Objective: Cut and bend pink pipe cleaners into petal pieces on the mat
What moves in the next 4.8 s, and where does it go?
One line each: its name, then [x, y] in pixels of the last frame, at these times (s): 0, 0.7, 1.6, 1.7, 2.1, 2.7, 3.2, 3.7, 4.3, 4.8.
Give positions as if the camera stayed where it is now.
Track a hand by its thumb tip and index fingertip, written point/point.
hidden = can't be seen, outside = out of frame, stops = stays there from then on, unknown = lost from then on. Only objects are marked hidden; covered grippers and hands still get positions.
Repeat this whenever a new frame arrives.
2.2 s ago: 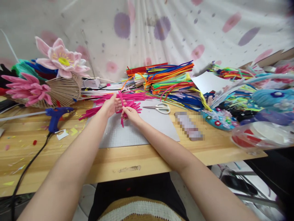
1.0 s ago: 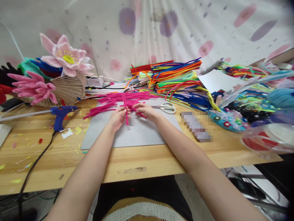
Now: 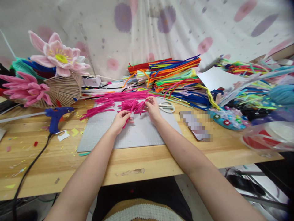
pink pipe cleaner petal bundle: [129, 117] [131, 117] [130, 114] [128, 114] [128, 114] [132, 112] [133, 114] [135, 113] [126, 112] [127, 111]
short pink pipe cleaner: [143, 107] [142, 108] [137, 113] [138, 113] [135, 115] [137, 117] [138, 119] [139, 122] hidden hidden
left hand: [143, 112]/[142, 112] [146, 115]/[144, 114] [144, 112]/[138, 107] [142, 111]/[138, 107] [141, 110]/[141, 110] [146, 113]/[143, 114] [143, 113]/[142, 116] [148, 112]/[146, 112] [138, 107]/[134, 109] [136, 106]/[134, 109]
right hand: [156, 102]/[158, 99] [156, 103]/[157, 101] [147, 106]/[148, 104] [147, 105]/[147, 103] [146, 109]/[144, 105] [141, 106]/[143, 110] [152, 98]/[152, 104] [143, 101]/[146, 107] [137, 118]/[139, 114] [140, 108]/[142, 111]

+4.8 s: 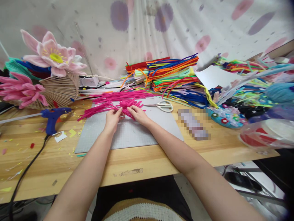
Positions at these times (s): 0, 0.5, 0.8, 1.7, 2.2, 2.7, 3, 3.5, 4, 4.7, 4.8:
pink pipe cleaner petal bundle: [125, 111] [121, 113] [119, 113] [121, 112] [120, 110] [120, 109] [124, 105] [125, 111] stops
left hand: [134, 106]/[132, 110] [129, 102]/[131, 107] [126, 101]/[129, 106] [122, 99]/[129, 102] [128, 94]/[128, 93] [131, 99]/[128, 97] [130, 91]/[131, 92] [140, 108]/[138, 110] [138, 109]/[136, 112] [141, 112]/[138, 110] [141, 112]/[138, 110]
right hand: [138, 108]/[140, 111] [133, 116]/[139, 119] [132, 117]/[136, 121] [134, 115]/[138, 120] [129, 111]/[135, 114] [135, 116]/[138, 118] [137, 112]/[142, 116] [138, 110]/[145, 113] [145, 106]/[148, 108] [140, 114]/[142, 118] [141, 113]/[143, 117]

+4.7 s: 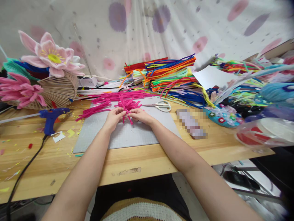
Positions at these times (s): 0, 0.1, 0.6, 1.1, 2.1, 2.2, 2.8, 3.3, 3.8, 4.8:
right hand: [138, 114]/[141, 117] [139, 113]/[141, 117] [137, 114]/[139, 112] [139, 114]/[140, 111] [136, 111]/[139, 109] [136, 112]/[139, 109] [138, 109]/[139, 110] [137, 113]/[140, 115] [138, 112]/[139, 113] [137, 114]/[140, 110]

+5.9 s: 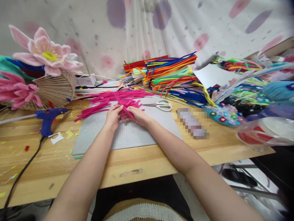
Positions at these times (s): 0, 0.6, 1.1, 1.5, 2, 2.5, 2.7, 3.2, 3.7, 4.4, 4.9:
pink pipe cleaner petal bundle: [123, 108] [122, 106] [124, 106] [126, 105] [123, 107] [126, 109] [125, 109] [126, 109] [122, 108] [127, 107] [131, 112]
left hand: [135, 105]/[132, 106] [130, 100]/[133, 101] [132, 95]/[134, 95] unknown
right hand: [136, 108]/[137, 110] [136, 108]/[139, 113] [136, 104]/[143, 111] [137, 103]/[142, 109] [135, 107]/[139, 115] [137, 112]/[140, 112] [138, 113]/[141, 111] [139, 112]/[141, 113] [134, 112]/[137, 116] [142, 104]/[142, 105] [143, 104]/[146, 106]

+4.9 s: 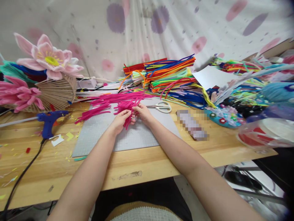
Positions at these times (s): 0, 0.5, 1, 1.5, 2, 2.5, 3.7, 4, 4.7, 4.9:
left hand: [144, 111]/[144, 112] [140, 110]/[141, 111] [141, 110]/[142, 111] [142, 111]/[142, 111] [141, 111]/[141, 112] [142, 112]/[144, 113] [143, 112]/[141, 113] [141, 111]/[141, 113] [138, 107]/[137, 109] [137, 108]/[137, 108]
right hand: [143, 106]/[146, 108] [142, 107]/[140, 108] [141, 107]/[143, 109] [142, 107]/[145, 109] [146, 105]/[145, 102] [143, 110]/[145, 110] [141, 109]/[142, 105] [140, 108]/[145, 107] [138, 110]/[138, 111] [136, 113]/[136, 115]

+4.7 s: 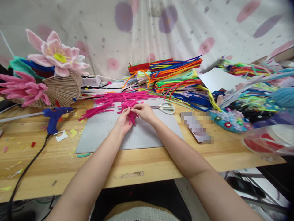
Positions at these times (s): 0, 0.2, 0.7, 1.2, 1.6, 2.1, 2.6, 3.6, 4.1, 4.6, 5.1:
pink pipe cleaner petal bundle: [130, 110] [130, 111] [135, 113] [136, 110] [134, 111] [136, 117] stops
left hand: [141, 107]/[141, 108] [140, 107]/[140, 108] [141, 106]/[142, 101] [146, 109]/[147, 106] [146, 109]/[148, 108] [151, 112]/[149, 116] [150, 112]/[151, 115] [152, 114]/[150, 118] [149, 112]/[151, 114] [150, 113]/[149, 113] [150, 114]/[150, 115]
right hand: [142, 109]/[141, 110] [139, 112]/[139, 114] [146, 114]/[146, 114] [146, 107]/[147, 108] [143, 106]/[145, 108] [148, 106]/[150, 108] [148, 104]/[151, 106] [147, 105]/[150, 109] [146, 108]/[152, 111] [144, 108]/[147, 113] [145, 110]/[146, 113]

